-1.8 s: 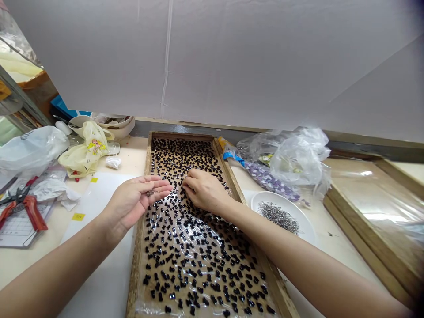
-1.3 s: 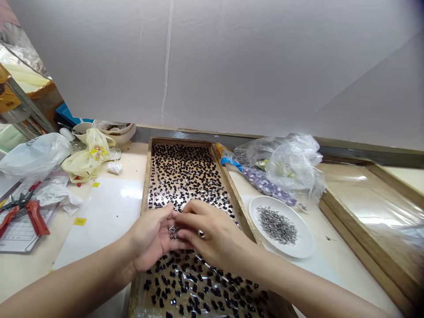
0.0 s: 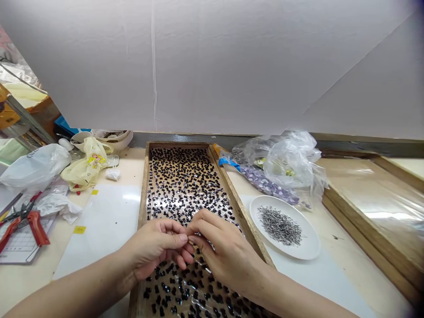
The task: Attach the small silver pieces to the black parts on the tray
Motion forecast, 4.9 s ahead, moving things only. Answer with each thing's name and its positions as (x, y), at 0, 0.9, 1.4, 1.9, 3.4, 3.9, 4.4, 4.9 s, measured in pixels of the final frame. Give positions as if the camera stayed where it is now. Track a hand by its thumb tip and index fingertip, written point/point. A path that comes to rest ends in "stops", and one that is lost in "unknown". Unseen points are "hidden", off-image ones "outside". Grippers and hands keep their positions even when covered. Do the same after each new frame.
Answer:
small silver pin: (187, 237) (189, 221) (174, 189) (173, 190) (176, 188) (172, 188) hidden hidden
left hand: (194, 239)/(188, 240) (188, 229)/(186, 235) (188, 226)/(186, 233) (187, 227)/(186, 233) (189, 243)/(188, 226) (186, 238)/(191, 232) (180, 221)/(187, 225) (163, 203)/(183, 210)
right hand: (196, 233)/(191, 243) (191, 216)/(193, 222) (178, 188)/(175, 192) (178, 189)/(175, 194) (181, 188)/(180, 191) (175, 187)/(175, 192) (176, 187)/(173, 190) (177, 219)/(166, 224)

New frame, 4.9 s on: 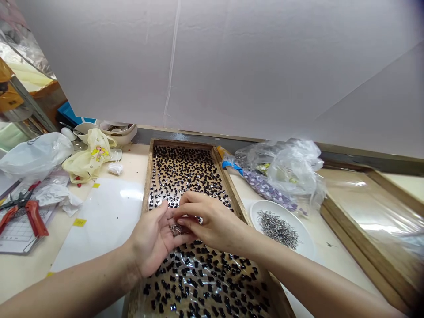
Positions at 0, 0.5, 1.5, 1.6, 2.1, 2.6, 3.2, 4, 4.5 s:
bunch of small silver pins: (176, 230) (178, 232) (182, 248) (181, 248) (181, 249) (181, 246) (182, 250) (182, 248) (182, 238)
small silver pin: hidden (181, 224) (180, 189) (180, 189) hidden hidden hidden hidden hidden
small silver pin: hidden hidden hidden hidden hidden (190, 231) (192, 188) (182, 188) hidden
left hand: (169, 200)/(191, 208) (175, 206)/(192, 214) (190, 232)/(200, 236) (190, 235)/(201, 238) (194, 243)/(201, 238) (200, 241)/(208, 238) (192, 238)/(196, 228) (190, 229)/(195, 226) (186, 219)/(196, 219)
right hand: (183, 217)/(171, 221) (189, 220)/(183, 226) (183, 187)/(182, 190) (183, 187)/(182, 190) (185, 188)/(180, 187) (198, 230)/(189, 233) (197, 189)/(195, 193) (187, 187)/(185, 189) (189, 226)/(183, 230)

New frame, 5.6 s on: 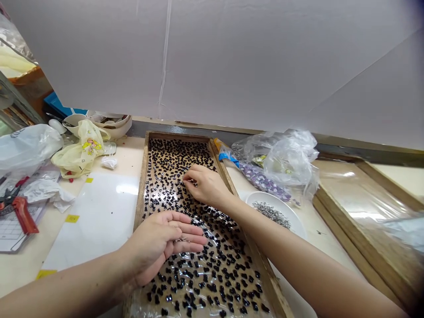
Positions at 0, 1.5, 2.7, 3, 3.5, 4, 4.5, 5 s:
left hand: (187, 232)/(191, 221) (182, 215)/(192, 225) (190, 231)/(195, 230) (189, 227)/(196, 231) (190, 226)/(198, 233) (188, 222)/(196, 229) (189, 220)/(196, 230) (187, 218)/(195, 229)
right hand: (186, 179)/(185, 183) (189, 230)/(181, 235) (187, 179)/(185, 181) stops

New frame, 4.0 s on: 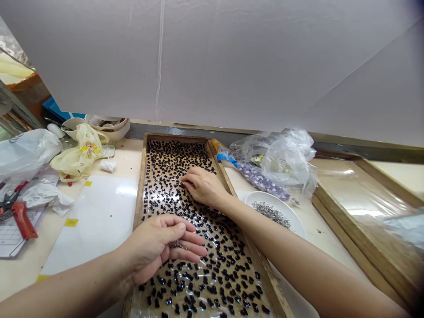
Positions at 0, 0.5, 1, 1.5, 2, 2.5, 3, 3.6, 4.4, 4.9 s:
bunch of small silver pins: (176, 245) (176, 243) (175, 243) (175, 242) (173, 237) (176, 239) (179, 248) (178, 247) (177, 240) (173, 235)
small silver pin: hidden hidden hidden hidden hidden hidden (187, 231) (184, 183) hidden hidden
left hand: (187, 224)/(194, 232) (187, 223)/(194, 232) (186, 220)/(194, 232) (184, 220)/(193, 230) (181, 216)/(191, 223) (176, 212)/(190, 223) (193, 229)/(194, 236) (187, 238)/(194, 231) (186, 225)/(193, 225) (168, 202)/(188, 215)
right hand: (184, 180)/(182, 182) (185, 181)/(184, 183) (184, 180)/(184, 183) (185, 181)/(184, 184) (193, 186)/(189, 187) (186, 227)/(182, 233) (194, 231)/(189, 237) (188, 183)/(186, 187) (189, 186)/(183, 186) (180, 225)/(173, 230)

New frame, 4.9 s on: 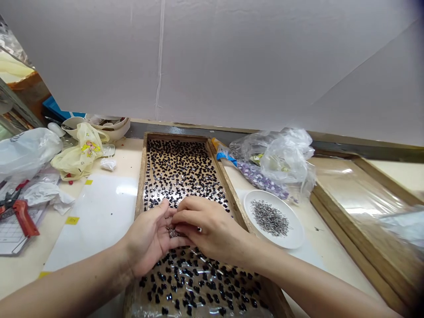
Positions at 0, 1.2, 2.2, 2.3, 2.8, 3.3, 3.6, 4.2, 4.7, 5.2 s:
bunch of small silver pins: (174, 232) (176, 240) (180, 244) (180, 244) (179, 243) (175, 231) (173, 234) hidden hidden (173, 237)
small silver pin: hidden (183, 221) (188, 181) (187, 181) (186, 182) hidden hidden hidden hidden hidden
small silver pin: hidden hidden hidden hidden hidden hidden hidden (186, 225) (185, 223) (197, 184)
left hand: (168, 200)/(188, 213) (186, 221)/(197, 228) (188, 239)/(194, 230) (187, 238)/(194, 230) (188, 233)/(194, 231) (167, 198)/(191, 212) (166, 198)/(190, 212) (189, 222)/(187, 230) stops
right hand: (180, 223)/(173, 227) (193, 221)/(181, 225) (191, 180)/(188, 184) (190, 181)/(188, 184) (189, 181)/(187, 185) (183, 215)/(176, 219) (178, 225)/(169, 229) (195, 220)/(188, 226) (192, 223)/(188, 228) (202, 183)/(200, 187)

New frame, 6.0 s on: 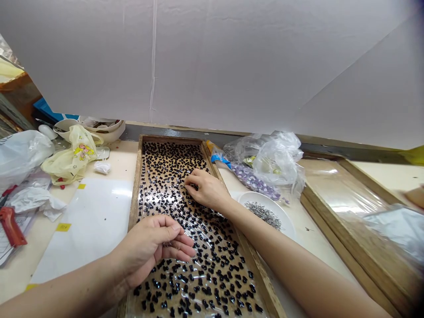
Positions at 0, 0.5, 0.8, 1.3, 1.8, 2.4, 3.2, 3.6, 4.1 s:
bunch of small silver pins: (170, 245) (173, 248) (174, 249) (177, 252) (175, 252) (170, 241) (171, 248) (173, 255) (178, 254)
small silver pin: hidden (182, 235) (189, 229) (190, 183) (189, 184) hidden hidden hidden hidden
small silver pin: hidden hidden hidden hidden hidden hidden hidden (172, 232) (195, 183)
left hand: (183, 225)/(182, 235) (185, 227)/(183, 239) (188, 236)/(186, 241) (182, 248)/(189, 239) (184, 237)/(190, 240) (176, 220)/(187, 227) (172, 215)/(186, 231) (173, 216)/(191, 236) (186, 253)/(193, 238)
right hand: (188, 184)/(185, 187) (188, 233)/(185, 239) (195, 221)/(193, 226) (194, 184)/(192, 188) (193, 184)/(190, 188) (190, 192)/(185, 187) (178, 236)/(175, 242) (180, 241)/(178, 248) (199, 183)/(196, 186)

